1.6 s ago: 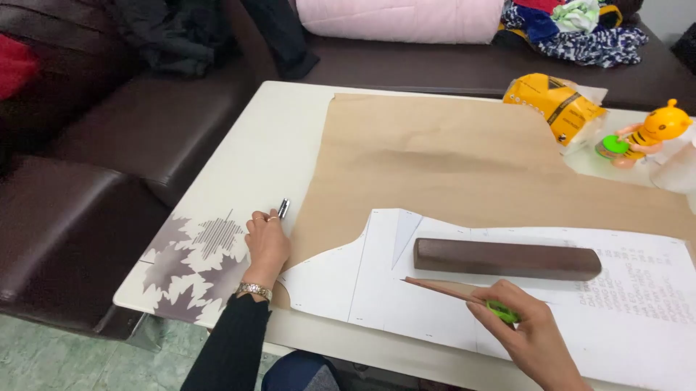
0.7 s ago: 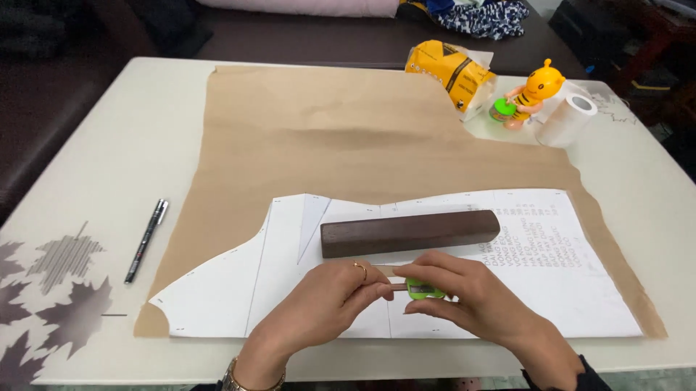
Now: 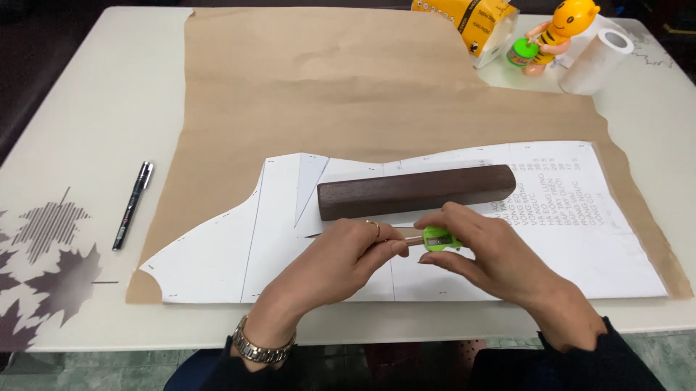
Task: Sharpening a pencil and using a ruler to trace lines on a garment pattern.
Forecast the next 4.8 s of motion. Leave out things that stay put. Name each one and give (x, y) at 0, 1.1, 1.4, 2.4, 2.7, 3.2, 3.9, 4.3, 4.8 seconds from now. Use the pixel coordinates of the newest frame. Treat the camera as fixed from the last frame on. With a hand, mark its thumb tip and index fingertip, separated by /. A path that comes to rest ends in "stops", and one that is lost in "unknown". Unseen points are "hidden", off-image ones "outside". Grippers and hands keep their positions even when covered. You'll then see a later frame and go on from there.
brown wooden pencil: (409, 241) (384, 268) (386, 269) (396, 260) (402, 256) (381, 266) (380, 267) (387, 272) (379, 283)
green pencil sharpener: (440, 239) (417, 260) (416, 265) (422, 259) (425, 251) (410, 261) (408, 264) (413, 271) (405, 280)
left hand: (396, 243)/(401, 251) (386, 265)/(387, 296) (384, 266)/(386, 292) (392, 265)/(391, 278) (363, 266)/(389, 254) (375, 266)/(380, 278) (377, 270)/(379, 281) (379, 282)/(368, 278) (376, 282)/(382, 314)
right hand: (427, 259)/(417, 225) (408, 278)/(397, 256) (407, 282)/(396, 257) (412, 277)/(398, 253) (414, 248)/(411, 273) (404, 276)/(383, 245) (397, 281)/(385, 258) (398, 288)/(389, 269) (396, 295)/(383, 278)

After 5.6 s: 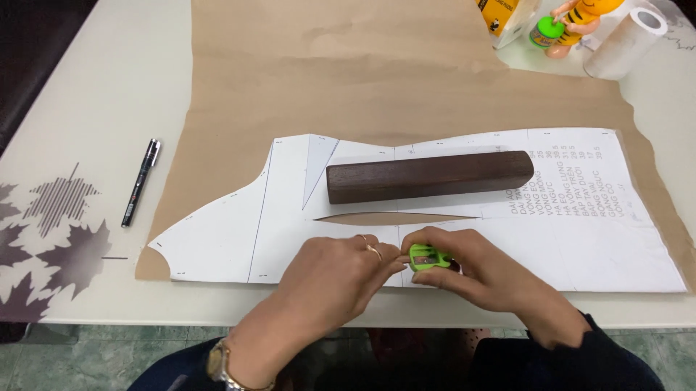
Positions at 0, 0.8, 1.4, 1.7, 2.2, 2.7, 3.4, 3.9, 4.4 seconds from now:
green pencil sharpener: (428, 258) (420, 256) (426, 260) (422, 259) (428, 254) (433, 258) (437, 266) (430, 270) (470, 243)
left hand: (401, 262)/(377, 269) (355, 246)/(360, 256) (366, 253)/(379, 241) (394, 251)/(379, 279) (403, 255)/(364, 266) (346, 259)/(388, 252) (351, 269)/(383, 261) (356, 279)/(370, 280) (348, 260)/(376, 242)
right hand: (415, 273)/(406, 262) (405, 271)/(397, 240) (419, 270)/(398, 272) (405, 271)/(401, 239) (411, 269)/(412, 247) (424, 273)/(408, 260) (425, 280)/(404, 269) (423, 285)/(403, 276) (469, 249)/(446, 263)

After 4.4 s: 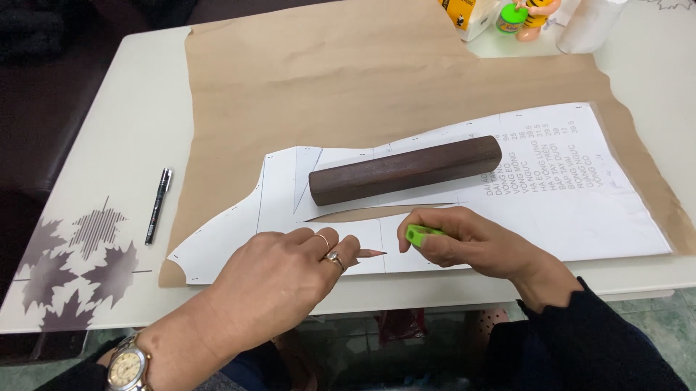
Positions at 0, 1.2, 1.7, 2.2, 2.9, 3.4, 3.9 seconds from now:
brown wooden pencil: (363, 253) (367, 234) (359, 232) stops
green pencil sharpener: (422, 235) (424, 327) hidden hidden hidden (412, 316) (406, 321)
left hand: (319, 261)/(340, 243) (360, 242)/(338, 248) (351, 236)/(333, 245) stops
right hand: (417, 240)/(405, 255) (414, 337)/(426, 322) (401, 318)/(430, 334) (414, 320)/(418, 304) (414, 325)/(398, 307) (412, 322)/(412, 313) (410, 328)/(411, 314)

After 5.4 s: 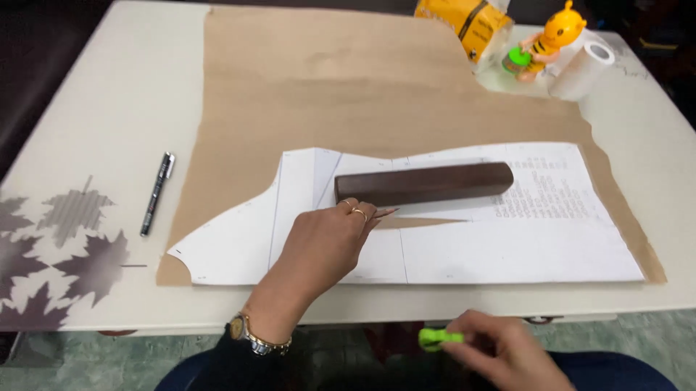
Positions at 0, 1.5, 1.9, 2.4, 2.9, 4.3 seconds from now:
brown wooden pencil: (377, 216) (326, 197) (442, 199) (420, 123) (373, 112) (372, 130)
green pencil sharpener: (438, 339) (127, 172) stops
left hand: (373, 221)/(376, 214) (317, 177)/(331, 179) (421, 194)/(427, 195) (296, 173)/(302, 170) (316, 202)/(338, 171) (320, 199)/(340, 157)
right hand: (447, 346)/(448, 343) (326, 240)/(323, 168) (447, 202)/(430, 176) (400, 127)/(400, 125) (356, 115)/(354, 124) (362, 138)/(355, 144)

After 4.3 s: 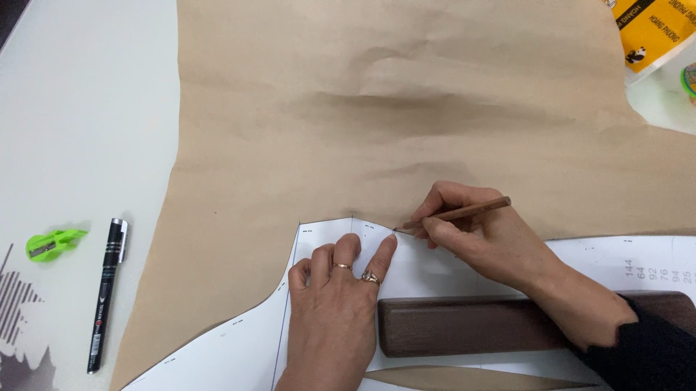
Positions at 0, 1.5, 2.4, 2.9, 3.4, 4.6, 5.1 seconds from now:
brown wooden pencil: (454, 214) (460, 206) (643, 238) (569, 224) (551, 232) stops
left hand: (351, 299)/(389, 238) (352, 297)/(391, 236) (337, 286)/(381, 236) (487, 322)/(488, 292) (526, 318)/(483, 269) (525, 322)/(480, 279) (527, 322)/(483, 277)
right hand: (432, 225)/(420, 233) (434, 214)/(422, 223) (596, 232)/(584, 236) (534, 230)/(526, 234) (518, 237)/(506, 244) (516, 242)/(502, 249) (523, 240)/(507, 249)

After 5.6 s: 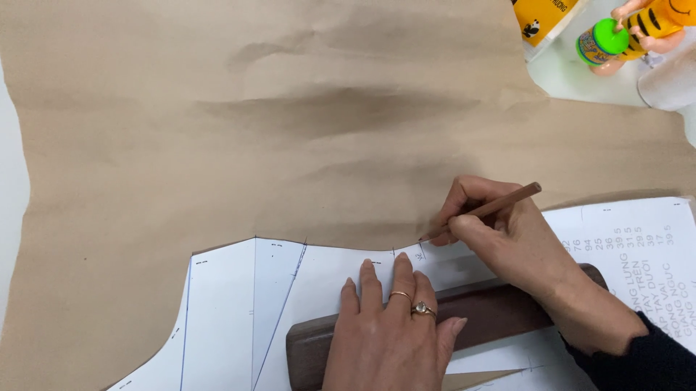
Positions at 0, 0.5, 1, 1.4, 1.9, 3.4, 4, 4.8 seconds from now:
brown wooden pencil: (481, 213) (478, 210) (478, 210) (479, 207) (585, 199) outside outside outside
left hand: (462, 320)/(418, 274) (476, 330)/(428, 274) (477, 330)/(430, 275) (479, 328)/(429, 275) (455, 320)/(414, 274) outside outside outside
right hand: (456, 222)/(449, 231) (456, 223)/(446, 231) (455, 224)/(445, 229) (457, 221)/(446, 223) (541, 198)/(526, 201) outside outside outside

